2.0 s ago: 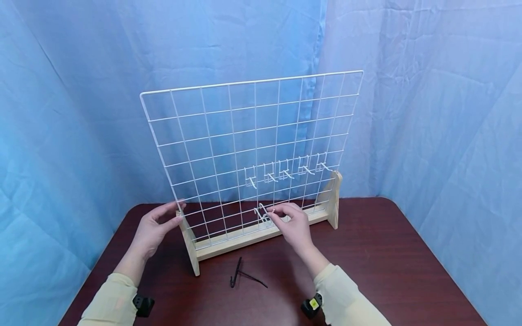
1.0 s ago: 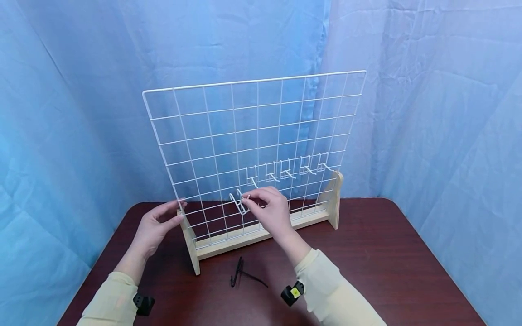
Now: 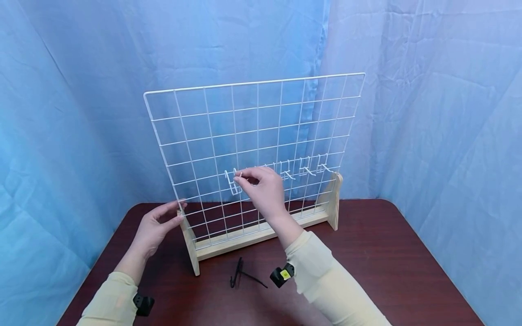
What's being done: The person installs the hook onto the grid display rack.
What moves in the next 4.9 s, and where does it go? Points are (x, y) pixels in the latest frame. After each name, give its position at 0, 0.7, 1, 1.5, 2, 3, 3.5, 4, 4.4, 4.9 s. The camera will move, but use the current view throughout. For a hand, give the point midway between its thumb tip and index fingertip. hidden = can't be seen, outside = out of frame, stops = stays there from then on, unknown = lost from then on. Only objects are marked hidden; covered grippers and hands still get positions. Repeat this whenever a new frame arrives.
right hand: (240, 176) (235, 177) (235, 180) (237, 187) (243, 201) (255, 230) (256, 245) (255, 256) (255, 264) (256, 270)

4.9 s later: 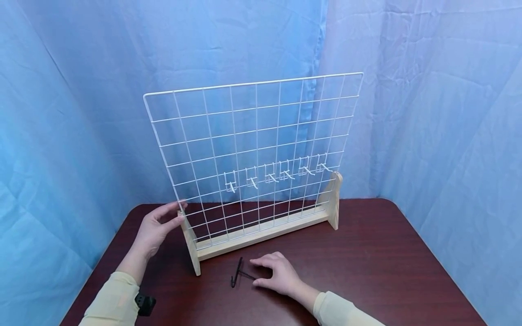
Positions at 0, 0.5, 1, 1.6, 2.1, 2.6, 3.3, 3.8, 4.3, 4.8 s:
black wire hook: (242, 273) (242, 273) (243, 273) (250, 269) (270, 259) (287, 246) (303, 224) (315, 212) (321, 197) (320, 190)
right hand: (256, 270) (256, 274) (262, 274) (268, 261) (276, 248) (292, 234) (315, 213) (329, 201) (338, 189) (334, 184)

